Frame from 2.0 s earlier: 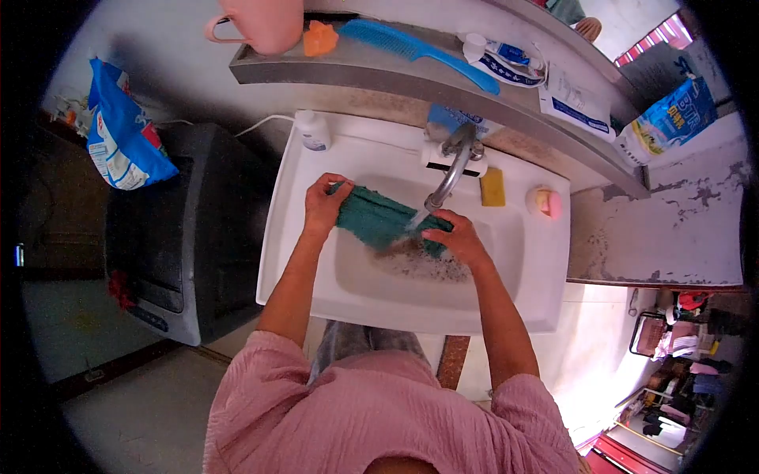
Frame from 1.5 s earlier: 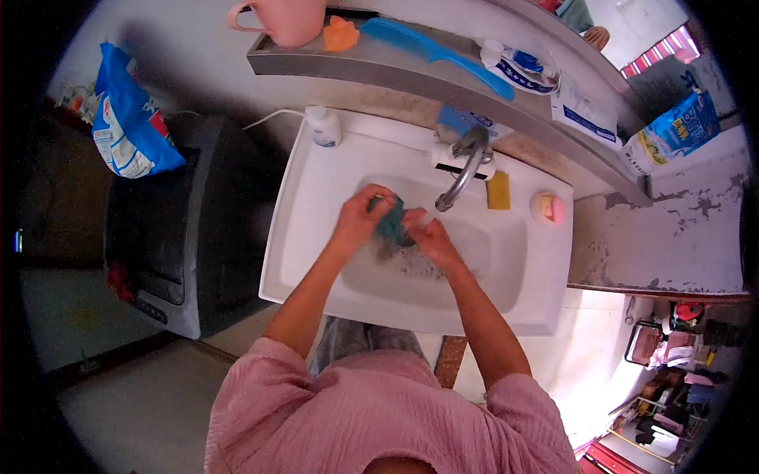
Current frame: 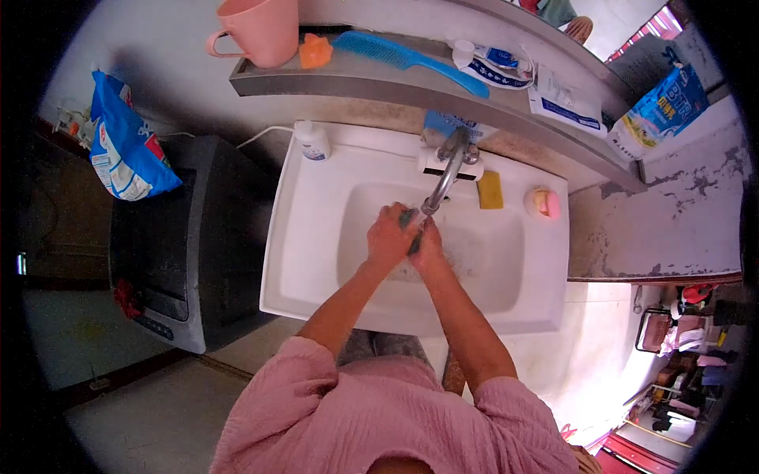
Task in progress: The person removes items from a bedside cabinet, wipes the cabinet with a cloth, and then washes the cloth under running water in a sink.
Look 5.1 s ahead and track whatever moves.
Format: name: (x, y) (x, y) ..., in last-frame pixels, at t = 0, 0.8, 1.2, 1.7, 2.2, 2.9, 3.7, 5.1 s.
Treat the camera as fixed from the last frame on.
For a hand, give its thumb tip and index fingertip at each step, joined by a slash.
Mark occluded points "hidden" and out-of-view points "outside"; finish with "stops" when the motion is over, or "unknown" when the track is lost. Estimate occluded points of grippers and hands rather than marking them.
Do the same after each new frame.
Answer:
green cleaning cloth: (410, 231) (409, 246) (422, 255) (406, 236) (424, 248) (406, 239) (389, 217) (447, 229)
left hand: (419, 227)/(411, 218) (411, 219)/(410, 208) (411, 236)/(427, 223) (399, 245)/(402, 229) (404, 232)/(414, 219) (409, 253)/(402, 244) (385, 212)/(386, 210) (438, 228)/(439, 209)
right hand: (425, 209)/(410, 214) (409, 235)/(400, 231) (407, 256)/(402, 233) (409, 243)/(408, 202) (405, 253)/(404, 236) (409, 243)/(412, 218) (395, 253)/(386, 252) (530, 260)/(545, 248)

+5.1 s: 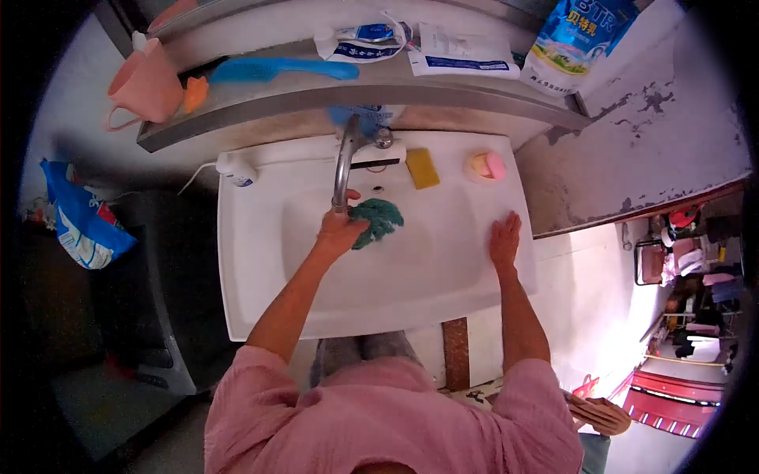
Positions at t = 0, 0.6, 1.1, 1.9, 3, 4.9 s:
green cleaning cloth: (376, 220) (328, 225) (350, 238) (336, 244) (341, 229) (336, 229)
left hand: (365, 221)/(362, 202) (322, 220)/(313, 206) (344, 223)/(341, 215) (323, 242)/(341, 217) (299, 247)/(295, 225) (372, 232)/(362, 230)
right hand: (486, 228)/(500, 211) (342, 215)/(321, 216) (342, 254)/(337, 243) (329, 263)/(325, 247) (362, 205)/(357, 207) (376, 215)/(362, 225)

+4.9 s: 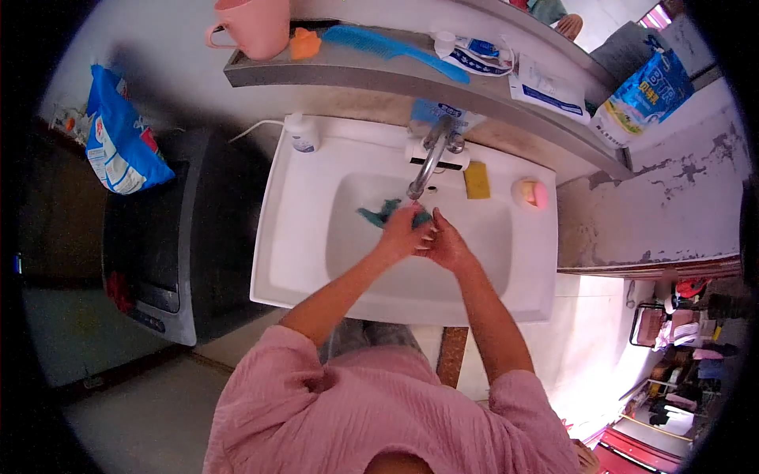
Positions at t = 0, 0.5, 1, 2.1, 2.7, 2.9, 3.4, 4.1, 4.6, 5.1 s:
green cleaning cloth: (394, 216) (404, 238) (418, 222) (402, 222) (392, 220) (387, 219) (406, 217) (400, 211) (400, 198) (402, 222)
left hand: (428, 226)/(420, 223) (400, 220)/(395, 222) (410, 223)/(405, 207) (390, 221)/(393, 213) (390, 233)/(392, 209) (377, 235)/(383, 200) (376, 229)/(377, 215) (391, 231)/(391, 209) (397, 209)/(388, 184) (394, 227)/(418, 204)
right hand: (435, 212)/(417, 218) (437, 230)/(441, 217) (415, 218)/(398, 217) (400, 223)/(398, 210) (401, 227)/(401, 223) (417, 203)/(408, 203) (433, 193)/(428, 186) (415, 199)/(409, 191) (429, 203)/(398, 205) (392, 249)/(389, 231)

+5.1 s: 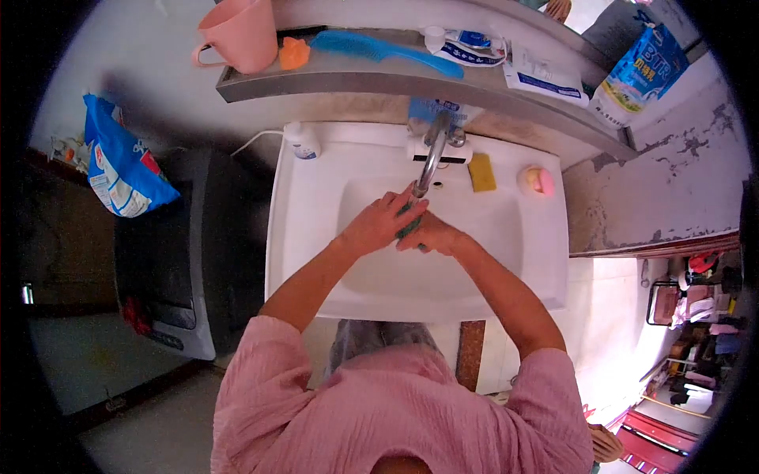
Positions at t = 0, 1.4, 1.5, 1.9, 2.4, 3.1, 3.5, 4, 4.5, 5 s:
green cleaning cloth: (409, 222) (414, 227) (415, 222) (400, 218) (400, 219) (411, 216) (418, 214) (400, 230) (410, 225) (445, 264)
left hand: (402, 227)/(423, 202) (430, 195)/(421, 207) (424, 189)/(414, 203) (395, 183)/(398, 191) (404, 202)/(403, 185) (412, 180)/(412, 180) (421, 183)/(428, 188) (396, 215)/(404, 220) (405, 217)/(405, 207) (461, 236)/(465, 224)
right hand: (402, 249)/(398, 231) (403, 241)/(398, 240) (398, 239)/(398, 231) (393, 237)/(405, 206) (422, 199)/(398, 213) (429, 169)/(425, 186) (424, 181)/(417, 181) (425, 157)/(422, 139) (428, 218)/(429, 206) (451, 262)/(429, 249)

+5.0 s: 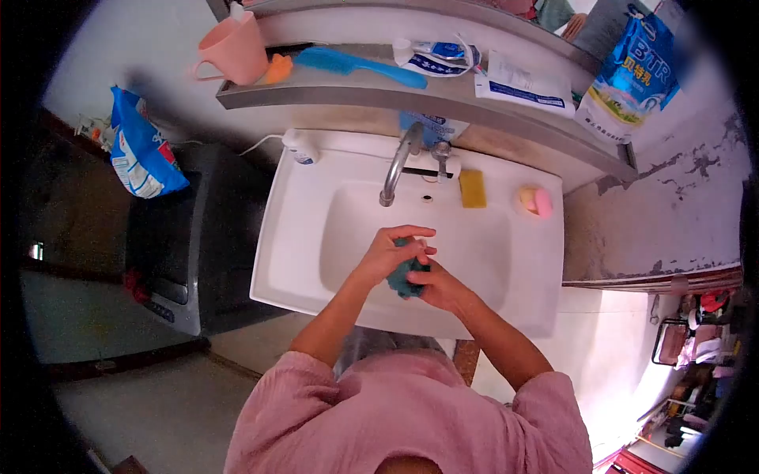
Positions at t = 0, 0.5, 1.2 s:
green cleaning cloth: (407, 274) (404, 255) hidden
left hand: (424, 247)/(432, 236) (391, 214)/(393, 201) (410, 203)/(423, 213)
right hand: (411, 272)/(397, 258) (425, 216)/(429, 239) (363, 247)/(377, 254)

